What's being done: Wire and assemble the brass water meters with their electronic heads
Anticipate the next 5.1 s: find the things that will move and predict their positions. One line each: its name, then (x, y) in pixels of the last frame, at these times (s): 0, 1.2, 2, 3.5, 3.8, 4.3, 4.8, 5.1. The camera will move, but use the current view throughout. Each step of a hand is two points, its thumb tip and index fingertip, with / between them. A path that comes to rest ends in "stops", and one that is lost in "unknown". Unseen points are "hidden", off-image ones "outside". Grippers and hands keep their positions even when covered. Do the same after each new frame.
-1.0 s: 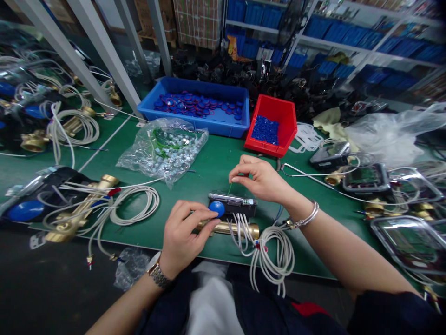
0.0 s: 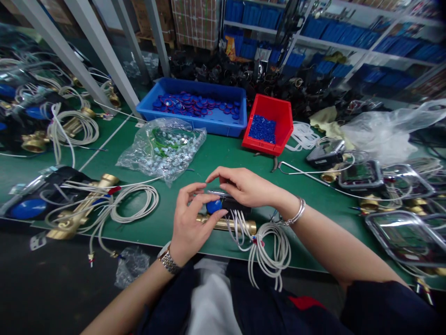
small meter seal with wire: (208, 183) (250, 205) (248, 208) (247, 212) (245, 212) (252, 206) (248, 206) (247, 207)
left hand: (223, 210)/(218, 198) (234, 216)/(233, 223) (235, 218)/(235, 225) (239, 210)/(245, 202) (238, 210)/(243, 204) (236, 214)/(235, 214) (238, 218)/(238, 230) (237, 218)/(237, 229)
right hand: (223, 187)/(207, 183) (256, 209)/(247, 198) (253, 213)/(246, 201) (250, 207)/(242, 212) (247, 214)/(250, 228) (254, 204)/(253, 218) (251, 213)/(250, 222) (251, 213)/(250, 225)

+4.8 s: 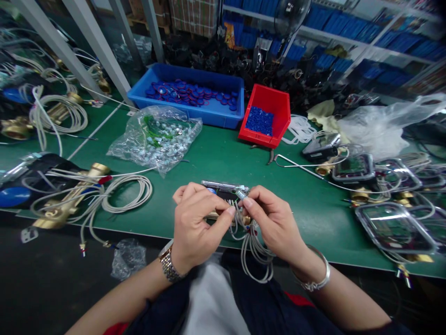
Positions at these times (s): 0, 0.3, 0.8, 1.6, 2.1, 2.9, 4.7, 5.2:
brass water meter with electronic head and cable: (226, 197) (226, 197) (226, 197) (226, 197) (226, 197) (226, 197) (234, 201) (234, 208)
small meter seal with wire: (241, 195) (240, 195) (239, 197) (241, 197) (242, 196) (239, 200) (234, 204) hidden
left hand: (231, 206)/(230, 218) (230, 206)/(230, 216) (232, 207)/(231, 218) (231, 208)/(232, 219) (232, 208)/(232, 219) (233, 208)/(232, 220) (228, 205)/(238, 199) unknown
right hand: (244, 201)/(242, 211) (244, 201)/(243, 213) (243, 204)/(244, 215) (246, 204)/(246, 212) (246, 204)/(247, 214) (245, 207)/(242, 212) (240, 208)/(240, 211) (234, 195)/(236, 194)

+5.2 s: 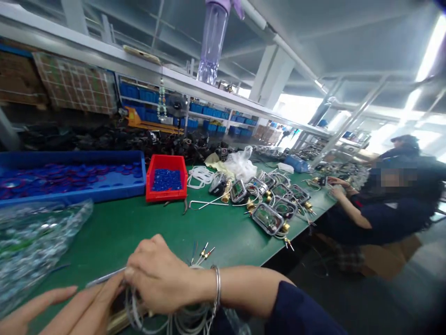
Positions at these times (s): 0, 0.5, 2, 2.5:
brass water meter with electronic head and cable: (124, 300) (112, 317) (111, 313) (105, 309)
right hand: (124, 283)/(132, 278) (116, 280)/(123, 279) (120, 268)/(125, 279) (114, 272)/(120, 277)

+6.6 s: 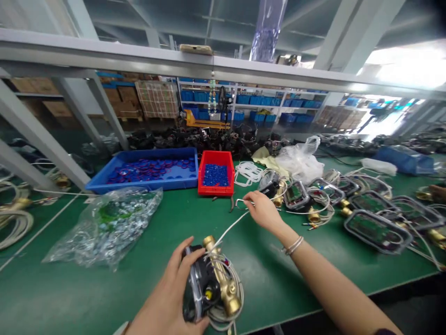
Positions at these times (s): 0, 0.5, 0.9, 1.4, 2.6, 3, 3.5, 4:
brass water meter with electronic head and cable: (208, 284) (199, 262) (199, 262) (199, 262) (211, 279) (213, 276) stops
metal hex key: (245, 201) (247, 203) (253, 200) (259, 211) (261, 274) (242, 281) (222, 278) (218, 281)
round blue cap: hidden hidden hidden (176, 174) (214, 288) (213, 287) (211, 286) (210, 291)
left hand: (201, 314)/(204, 251) (166, 206)/(168, 199) (181, 176)/(180, 173) (183, 173)/(182, 171) (222, 291)/(217, 276) (222, 292)/(216, 278) (219, 294)/(214, 280) (217, 293)/(213, 281)
right hand: (246, 204)/(245, 204) (252, 205)/(252, 207) (258, 208)/(255, 205) (265, 220)/(261, 215) (265, 277)/(253, 268) (246, 285)/(236, 279) (221, 282)/(224, 289) (221, 284)/(222, 294)

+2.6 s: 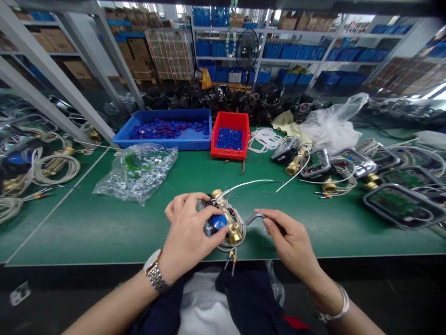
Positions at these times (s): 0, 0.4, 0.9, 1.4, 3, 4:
brass water meter with electronic head and cable: (217, 221) (219, 220) (221, 220) (221, 220) (228, 228) (222, 222)
metal hex key: (261, 217) (243, 219) (226, 216) (222, 217) (112, 250) (122, 206)
right hand: (265, 221)/(255, 213) (246, 223)/(238, 219) (225, 219)/(227, 225) (225, 220)/(225, 228) (116, 254)/(126, 236) (128, 216)/(132, 204)

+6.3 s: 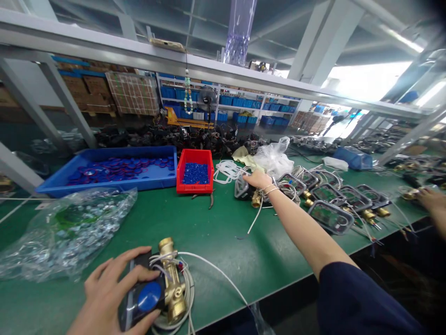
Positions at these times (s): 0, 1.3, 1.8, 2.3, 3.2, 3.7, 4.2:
brass water meter with electronic head and cable: (152, 288) (143, 279) stops
brass water meter with electronic head and cable: (246, 186) hidden hidden hidden (219, 265) (221, 267) (217, 269)
metal hex key: hidden hidden hidden hidden (258, 238) (260, 246) (236, 263)
round blue cap: hidden hidden hidden (143, 168) (226, 271) stops
left hand: (152, 300)/(151, 276) (119, 165)/(111, 163) unknown

